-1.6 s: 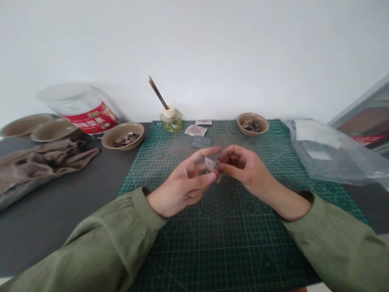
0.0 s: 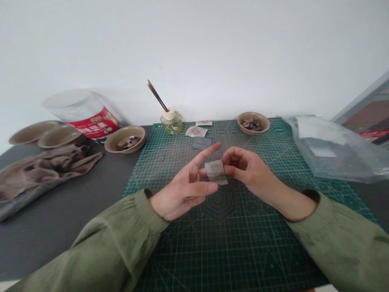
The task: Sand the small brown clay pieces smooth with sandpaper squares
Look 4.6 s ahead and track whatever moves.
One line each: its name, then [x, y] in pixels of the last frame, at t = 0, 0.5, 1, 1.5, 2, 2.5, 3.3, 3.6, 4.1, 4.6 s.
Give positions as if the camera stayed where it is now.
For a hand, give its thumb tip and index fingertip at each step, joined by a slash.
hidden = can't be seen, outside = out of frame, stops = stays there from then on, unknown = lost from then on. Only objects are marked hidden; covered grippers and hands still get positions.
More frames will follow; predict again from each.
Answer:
brown sandpaper square with gray back: [216, 172] [217, 151] [212, 155] [219, 156] [225, 152] [223, 153] [252, 121] stops
blue sandpaper square: [219, 171] [219, 171] [219, 171] [219, 171] [219, 171] [219, 171] [218, 169] [218, 170] [223, 173] [225, 177]
left hand: [220, 187]/[220, 145] [204, 172]/[202, 131] [214, 184]/[202, 132] [212, 176]/[209, 135] [211, 159]/[215, 147] [217, 164]/[210, 155] [215, 177]/[214, 160] [214, 177]/[214, 161] [220, 183]/[219, 166] [222, 187]/[222, 170]
right hand: [216, 174]/[224, 166] [224, 156]/[229, 146] [227, 152]/[229, 149] [229, 154]/[230, 156] [235, 149]/[237, 154] [232, 148]/[234, 151] [260, 107]/[263, 104] [249, 125]/[249, 127] [232, 158]/[232, 153] [235, 163]/[234, 156]

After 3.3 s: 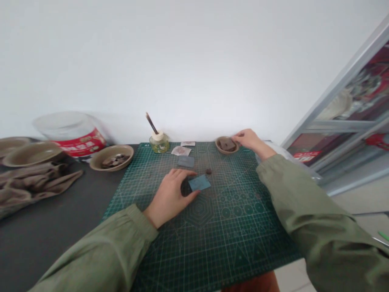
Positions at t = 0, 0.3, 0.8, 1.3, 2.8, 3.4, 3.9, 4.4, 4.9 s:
blue sandpaper square: [199, 183] [199, 184] [203, 186] [205, 189] [202, 185] [205, 186] [207, 188] [210, 198] [204, 189]
left hand: [197, 190]/[196, 176] [196, 190]/[196, 177] [201, 195]/[200, 180] [202, 198]/[202, 183] [189, 186]/[198, 189] [199, 192]/[197, 172] [206, 208]/[207, 199] [196, 194]/[196, 189] [201, 189]/[196, 194]
right hand: [232, 134]/[234, 132] [224, 148]/[223, 149] [211, 174]/[211, 170] [214, 178]/[213, 172] [211, 190]/[213, 186] [209, 185]/[210, 179] [209, 184]/[206, 176] [209, 190]/[201, 181] [207, 181]/[203, 172]

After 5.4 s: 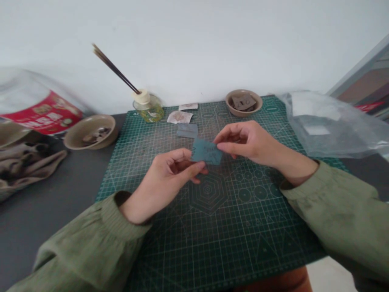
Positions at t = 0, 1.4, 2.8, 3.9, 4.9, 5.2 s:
blue sandpaper square: [207, 152] [225, 169] [219, 167] stops
small brown clay piece: hidden [235, 131] [229, 135] [229, 135] [222, 153] [224, 149]
left hand: [209, 165]/[207, 165] [215, 184]/[222, 174] [204, 204]/[223, 186] [207, 187]/[217, 172] [207, 184]/[216, 169] [210, 182]/[217, 166]
right hand: [216, 152]/[215, 147] [234, 138]/[232, 134] [226, 167]/[220, 168] [234, 143]/[226, 134] [222, 157]/[220, 152] [227, 152]/[222, 146]

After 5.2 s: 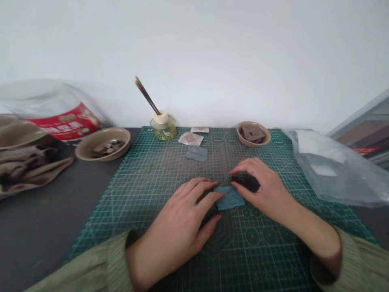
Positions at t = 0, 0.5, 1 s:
right hand: [236, 181]/[232, 176] [241, 179]/[237, 176] [230, 204]/[225, 203]

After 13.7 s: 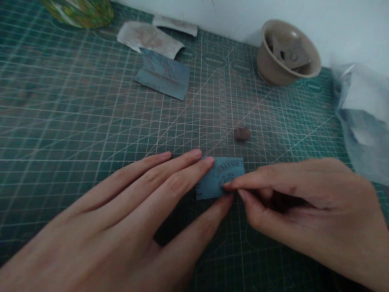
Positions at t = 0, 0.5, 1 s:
right hand: [246, 193]/[229, 200] [260, 162]/[243, 158] [244, 169]/[248, 170]

